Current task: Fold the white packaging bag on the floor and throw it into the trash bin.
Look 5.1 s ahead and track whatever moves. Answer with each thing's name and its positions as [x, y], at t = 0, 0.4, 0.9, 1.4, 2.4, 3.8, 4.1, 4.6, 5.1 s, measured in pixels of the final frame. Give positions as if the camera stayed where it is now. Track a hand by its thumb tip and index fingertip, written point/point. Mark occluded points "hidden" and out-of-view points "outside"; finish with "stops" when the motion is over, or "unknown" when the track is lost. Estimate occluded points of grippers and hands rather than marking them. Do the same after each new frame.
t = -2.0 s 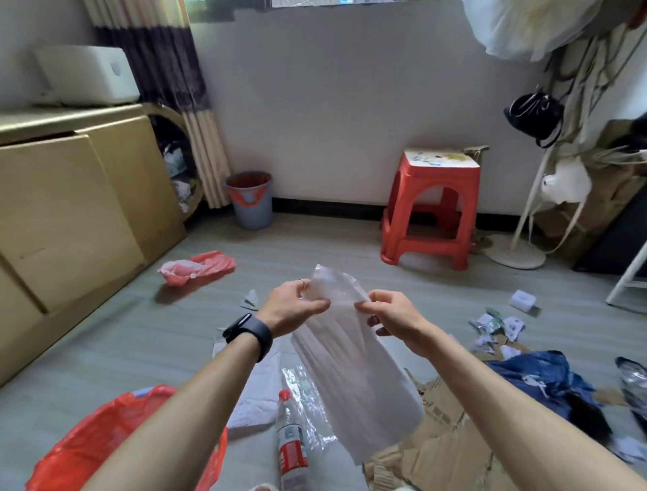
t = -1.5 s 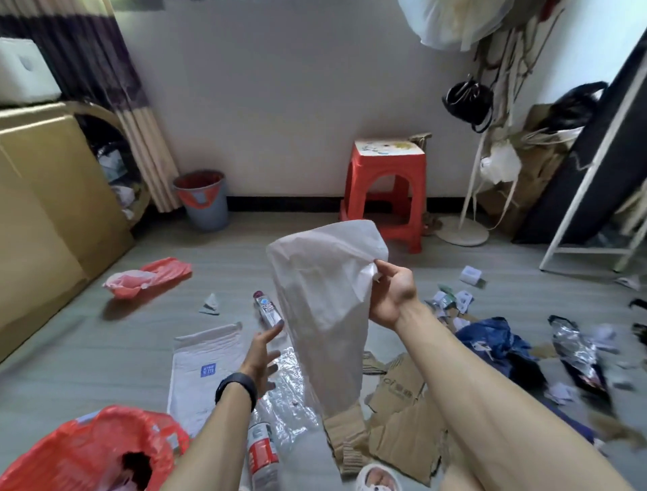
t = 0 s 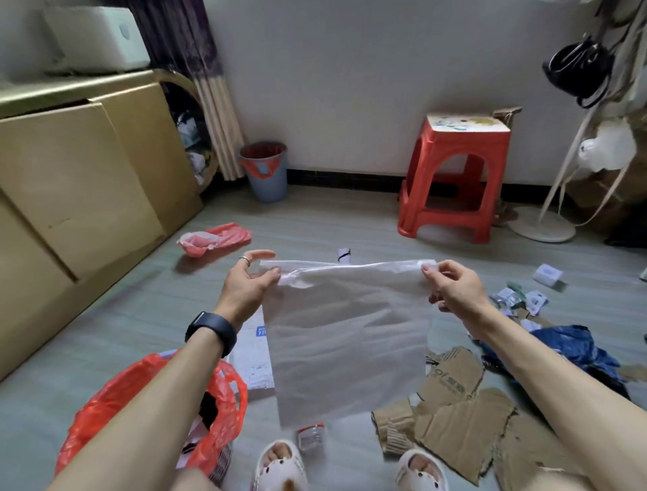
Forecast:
white translucent packaging bag: [347, 339] [344, 335] [363, 330] [352, 330] [336, 352] [357, 344] [349, 339] [348, 336] [352, 323]
left hand: [279, 269]/[274, 255] [273, 279]/[286, 269] [301, 296]/[296, 280] [376, 285]/[368, 284] [272, 294]/[275, 282] [293, 295]/[290, 290] [279, 292]/[278, 285] [275, 301]/[272, 280] [271, 285]/[276, 299]
right hand: [422, 265]/[428, 273] [413, 289]/[417, 285] [425, 282]/[428, 289] [370, 291]/[359, 279] [411, 297]/[408, 289] [428, 291]/[427, 280] [434, 289]/[423, 280] [426, 294]/[428, 276] [429, 278]/[422, 284]

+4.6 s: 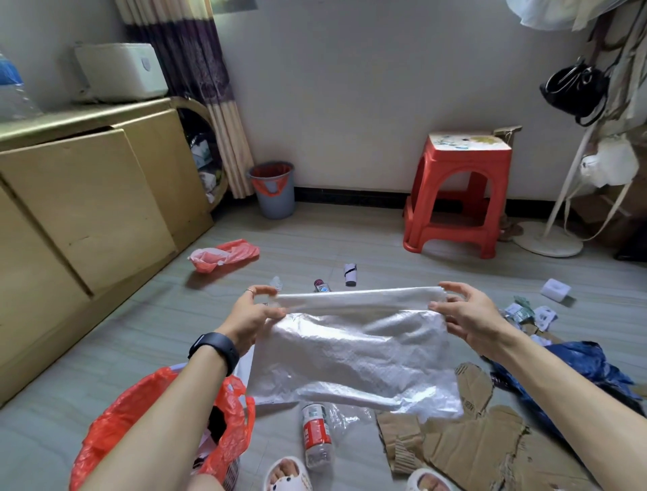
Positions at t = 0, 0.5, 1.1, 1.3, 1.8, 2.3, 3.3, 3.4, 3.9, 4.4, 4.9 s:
white translucent packaging bag: [354, 349] [358, 336] [356, 318] [356, 322] [339, 314] [254, 310] [156, 408] [175, 404] [179, 418] [179, 407] [183, 396]
trash bin with red liner: [167, 435] [167, 435] [167, 435] [167, 435] [167, 435] [167, 435] [162, 443] [158, 444] [149, 450] [148, 448] [169, 447]
left hand: [284, 315]/[281, 295] [280, 299]/[285, 313] [275, 312]/[279, 306] [284, 318]/[281, 315] [260, 319]/[274, 313] [190, 349]/[183, 334] [120, 480]/[75, 443] [124, 479]/[70, 451] outside/[66, 469] outside/[64, 488] [100, 464]/[85, 433]
right hand: [430, 308]/[431, 290] [432, 293]/[426, 298] [439, 304]/[423, 298] [429, 305]/[427, 298] [427, 307]/[417, 303] [316, 285]/[320, 276] [174, 377]/[169, 379] [204, 371]/[200, 371] [202, 381]/[198, 374] [202, 402]/[227, 358] [202, 365]/[211, 364]

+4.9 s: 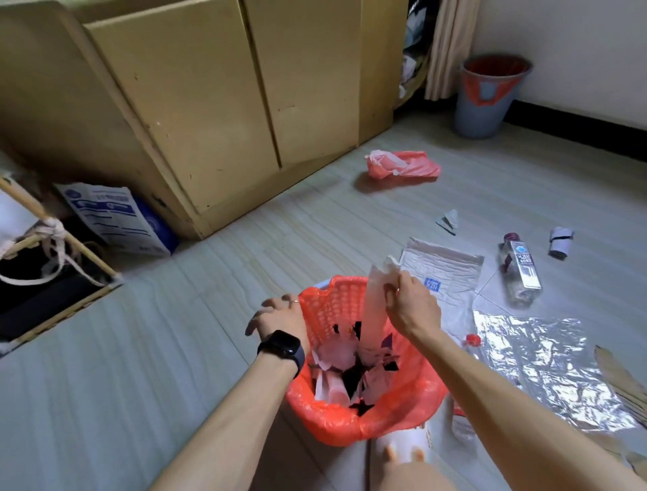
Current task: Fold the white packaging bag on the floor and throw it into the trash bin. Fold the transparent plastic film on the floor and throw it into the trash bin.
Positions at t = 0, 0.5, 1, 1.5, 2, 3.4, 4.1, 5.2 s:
white translucent packaging bag: [375, 312] [373, 318] [343, 308] [338, 319] [343, 320] [337, 282] stops
transparent plastic film: [546, 370] [546, 370] [546, 370] [546, 370] [546, 370] [546, 370] [540, 360] outside
trash bin with red liner: [362, 359] [310, 322] stops
left hand: [290, 329]/[281, 296] [379, 369]/[365, 358] [346, 383]/[336, 388] [339, 319]/[326, 283] [348, 294]/[339, 290] [473, 286]/[472, 261] [532, 364]/[502, 333] [592, 287]/[584, 283]
right hand: [389, 286]/[396, 287] [392, 295]/[396, 292] [358, 278]/[360, 275] [349, 297]/[365, 295] [350, 298]/[367, 275] [550, 317]/[542, 295] [593, 394]/[633, 405] outside

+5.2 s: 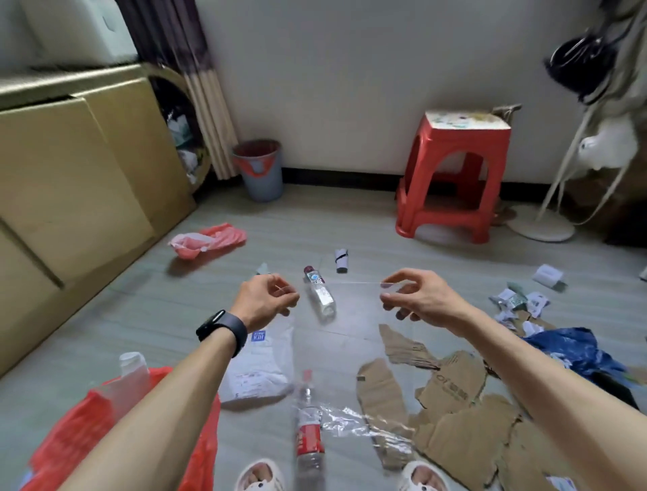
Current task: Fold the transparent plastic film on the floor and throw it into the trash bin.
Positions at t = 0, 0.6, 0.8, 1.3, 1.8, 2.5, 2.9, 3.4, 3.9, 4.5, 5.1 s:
transparent plastic film: [349, 370] [318, 363] [319, 370] [328, 364] [321, 373] [313, 370] [322, 371] [326, 359] [328, 367] [328, 359] [329, 355]
left hand: [297, 299]/[292, 298] [247, 280]/[256, 269] [238, 278]/[251, 270] [264, 295]/[262, 283] [240, 289]/[254, 277] [243, 287]/[251, 283] [254, 285]/[269, 289] [250, 304]/[258, 290] [261, 295]/[265, 292] [250, 297]/[261, 294] [255, 314]/[259, 302]
right hand: [383, 296]/[383, 293] [388, 276]/[379, 269] [392, 266]/[383, 264] [389, 279]/[385, 269] [390, 287]/[376, 277] [395, 290]/[381, 282] [395, 271]/[388, 284] [392, 291]/[389, 283] [388, 292]/[388, 283] [396, 288]/[385, 288] [395, 302]/[385, 300]

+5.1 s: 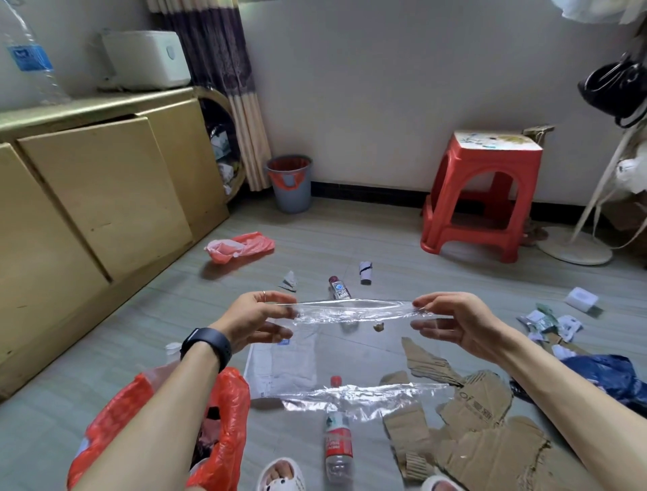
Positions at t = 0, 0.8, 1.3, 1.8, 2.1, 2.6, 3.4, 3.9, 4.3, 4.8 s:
white translucent packaging bag: [164, 366] [164, 366] [164, 366] [164, 366] [164, 366] [164, 366] [164, 366] [164, 366] [164, 366] [137, 407]
transparent plastic film: [359, 356] [352, 323] [357, 331] [362, 334] [354, 332] [361, 320] [345, 308] [234, 321] [183, 375] [169, 392]
left hand: [292, 313]/[296, 303] [287, 303]/[294, 299] [309, 302]/[304, 300] [305, 302]/[299, 305] [297, 314]/[298, 290] [296, 317]/[300, 298] [294, 309]/[293, 293] [182, 345]/[176, 336] [169, 375]/[169, 334] [142, 383]/[137, 363]
right hand: [423, 311]/[413, 309] [413, 300]/[405, 299] [420, 307]/[417, 299] [425, 305]/[417, 297] [413, 310]/[416, 293] [423, 303]/[413, 296] [410, 311]/[398, 301] [297, 305]/[285, 297] [206, 338]/[190, 342] [178, 364]/[162, 369]

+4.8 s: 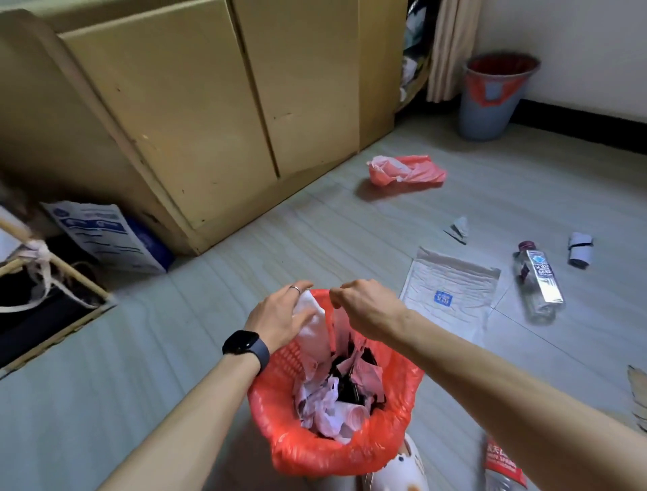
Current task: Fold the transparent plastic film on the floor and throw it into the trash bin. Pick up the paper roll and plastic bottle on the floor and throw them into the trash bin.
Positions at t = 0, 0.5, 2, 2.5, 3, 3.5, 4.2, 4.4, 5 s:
white translucent packaging bag: [312, 334] [301, 319] stops
transparent plastic film: [342, 329] [338, 316] stops
white paper roll with black stripe: [579, 249] [579, 249] [579, 249] [579, 253] [607, 330] [440, 322] hidden hidden hidden
small folded paper scrap: [458, 230] [458, 230] [458, 230] [465, 233] [502, 274] [374, 308] hidden hidden hidden
white padded mailer with blue logo: [447, 299] [447, 299] [447, 299] [447, 299] [447, 299] [447, 299] [447, 299] [447, 299] [451, 345]
left hand: [314, 305]/[309, 280] [319, 293]/[307, 258] [474, 244]/[475, 227] [472, 245]/[465, 245] [498, 288]/[504, 278] [382, 317]/[380, 288] [436, 343]/[446, 323] [461, 318]/[463, 306] [459, 333]/[448, 307]
right hand: [356, 303]/[336, 299] [379, 318]/[383, 287] [559, 264]/[569, 248] [569, 271]/[570, 262] [614, 346]/[603, 345] [485, 324]/[477, 315] [481, 378]/[486, 353] [502, 340]/[517, 324] [522, 311]/[518, 306]

